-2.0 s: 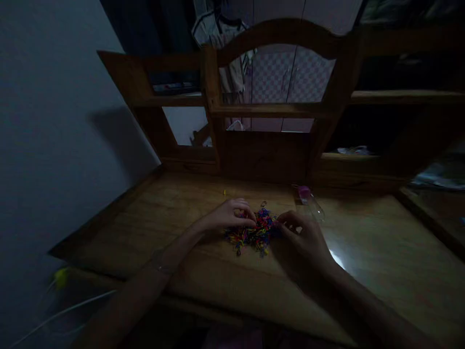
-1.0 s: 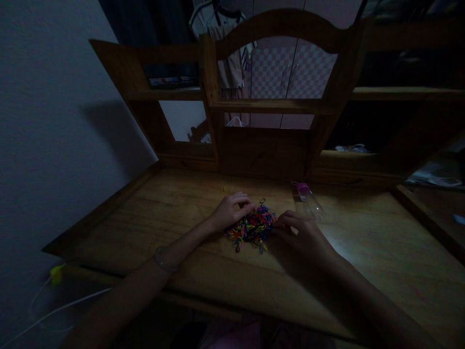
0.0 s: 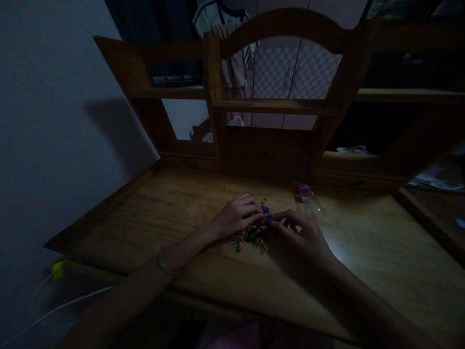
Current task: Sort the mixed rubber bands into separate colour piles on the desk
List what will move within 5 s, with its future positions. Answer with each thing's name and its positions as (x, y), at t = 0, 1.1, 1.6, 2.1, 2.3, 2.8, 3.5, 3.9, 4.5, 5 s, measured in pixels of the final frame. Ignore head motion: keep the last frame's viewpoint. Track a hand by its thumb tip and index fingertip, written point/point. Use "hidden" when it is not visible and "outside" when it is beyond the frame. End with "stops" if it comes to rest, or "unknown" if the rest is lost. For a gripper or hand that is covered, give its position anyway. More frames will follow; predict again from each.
pile of mixed rubber bands: (256, 231) (256, 231) (264, 234) (268, 245) (262, 246) (270, 252) (271, 243) (269, 241) (272, 243) (271, 249)
blue rubber band: (264, 214) (208, 209) stops
left hand: (264, 218)/(264, 217) (209, 209)/(210, 208) (239, 219)/(240, 208) (255, 221)/(261, 210) (237, 222)/(237, 213) (256, 225)/(261, 216) (273, 206)/(282, 209) (272, 206)/(281, 212) (270, 203)/(278, 212) (281, 219)/(293, 234)
right hand: (277, 223)/(274, 222) (286, 225)/(279, 225) (286, 217)/(280, 205) (267, 198)/(262, 203) (267, 208)/(263, 215) (276, 215)/(273, 224) (294, 218)/(282, 219) (297, 220)/(286, 217) (311, 216)/(301, 217) (296, 228)/(292, 240)

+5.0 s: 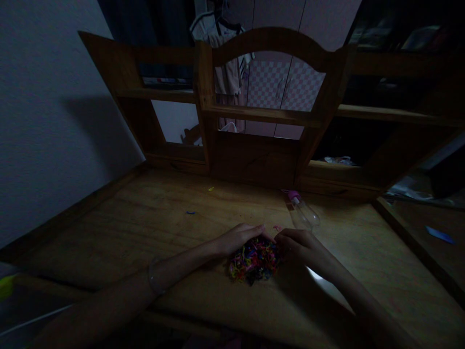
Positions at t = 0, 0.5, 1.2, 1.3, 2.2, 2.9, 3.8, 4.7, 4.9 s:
blue rubber band: hidden hidden (259, 218) (247, 207) hidden (192, 214) stops
pink rubber band: hidden hidden hidden hidden hidden hidden hidden (266, 247) (241, 212)
left hand: (266, 227)/(277, 243) (263, 224)/(276, 239) (253, 212)/(259, 214) (246, 207)/(248, 205) unknown
right hand: (281, 237)/(276, 249) (284, 229)/(276, 229) (283, 235)/(274, 233) (283, 234)/(274, 232) (294, 228)/(288, 224) (293, 231)/(295, 246) (282, 243)/(282, 243) (279, 256)/(273, 237) (291, 229)/(285, 230)

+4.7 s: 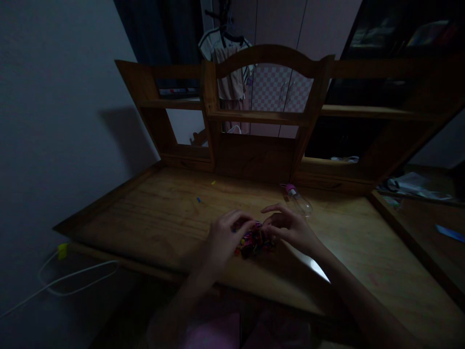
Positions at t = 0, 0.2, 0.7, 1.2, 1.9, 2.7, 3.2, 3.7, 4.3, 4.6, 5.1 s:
pink rubber band: (257, 223) (239, 200) (236, 204) stops
dark rubber band: hidden hidden hidden hidden hidden hidden hidden hidden (268, 228) (255, 196) (241, 188)
left hand: (253, 218)/(252, 219) (243, 197)/(241, 197) (233, 196)/(230, 196) (252, 219)/(257, 217) (251, 220)/(255, 221) (264, 238)/(265, 236) (263, 235)/(263, 234) (259, 231)/(259, 228) (267, 233)/(267, 230) (255, 200)/(255, 199) (235, 182)/(235, 182)
right hand: (266, 228)/(264, 216) (279, 209)/(275, 212) (286, 205)/(283, 209) (275, 214)/(273, 218) (271, 221)/(269, 223) (276, 218)/(274, 220) (279, 213)/(277, 214) (270, 244)/(264, 239) (272, 229)/(273, 228) (276, 212)/(275, 204) (280, 208)/(278, 206)

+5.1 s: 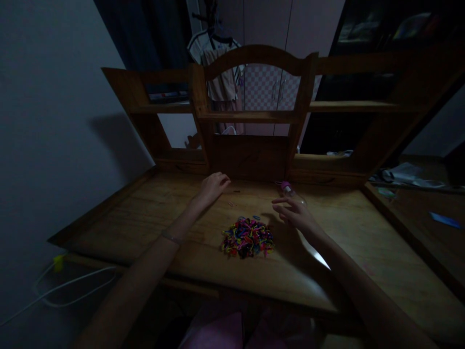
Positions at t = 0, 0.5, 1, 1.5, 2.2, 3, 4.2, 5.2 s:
red rubber band: hidden hidden hidden (270, 219) (275, 209) (263, 199) stops
left hand: (230, 183)/(230, 183) (231, 193)/(237, 193) (230, 201)/(234, 206) (229, 197)/(233, 202) (232, 198)/(237, 204) (252, 228)/(262, 230) (258, 226)/(260, 224) (260, 229)/(259, 226)
right hand: (274, 207)/(273, 204) (267, 212)/(265, 214) (264, 216)/(263, 218) (273, 227)/(272, 224) (280, 210)/(281, 211) (274, 200)/(274, 202) (271, 235)/(270, 233) (262, 231)/(263, 231)

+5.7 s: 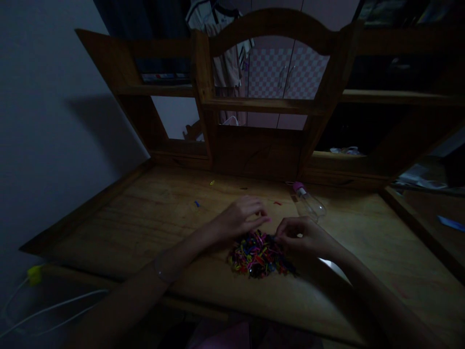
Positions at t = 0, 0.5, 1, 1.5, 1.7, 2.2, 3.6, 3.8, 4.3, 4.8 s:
pink rubber band: (267, 220) (238, 208) hidden hidden hidden (236, 206) stops
blue rubber band: hidden (251, 224) (251, 224) (253, 224) (243, 203) (197, 207) stops
blue rubber band: hidden hidden hidden hidden hidden (274, 230) (197, 208) stops
left hand: (267, 220)/(265, 219) (240, 204)/(243, 205) (243, 213)/(244, 207) (257, 226)/(255, 225) (244, 204)/(243, 203) (212, 193)/(209, 192) (249, 201)/(248, 203) (247, 197)/(248, 198) stops
right hand: (278, 239)/(279, 240) (279, 238)/(280, 240) (280, 235)/(280, 238) (280, 233)/(281, 237) (280, 233)/(281, 237) (280, 232)/(278, 234) (199, 182)/(200, 182) (236, 193)/(234, 191) (254, 237)/(248, 235) (257, 226)/(256, 226)

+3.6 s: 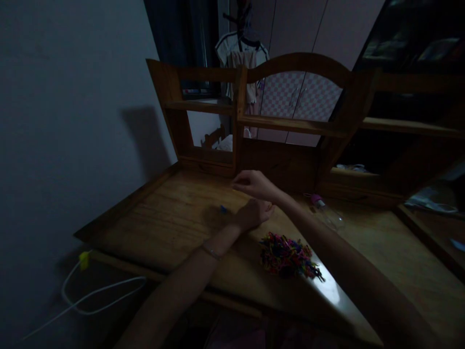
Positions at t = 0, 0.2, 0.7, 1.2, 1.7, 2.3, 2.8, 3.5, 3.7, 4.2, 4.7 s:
red rubber band: hidden hidden hidden (283, 232) (279, 235) (295, 208) (298, 207) (298, 213) stops
left hand: (273, 208)/(271, 210) (271, 204)/(271, 206) (274, 205)/(273, 207) (273, 203)/(271, 206) (268, 196)/(265, 200) (244, 179)/(247, 188) (260, 185)/(259, 194) stops
right hand: (235, 187)/(233, 187) (271, 199)/(267, 197) (282, 241)/(276, 239) (286, 231)/(283, 231) (287, 232)/(284, 233) (298, 203)/(296, 205) (299, 212)/(298, 208) (273, 233)/(271, 234) (274, 236)/(268, 235) (272, 230)/(268, 228) (276, 228)/(274, 226)

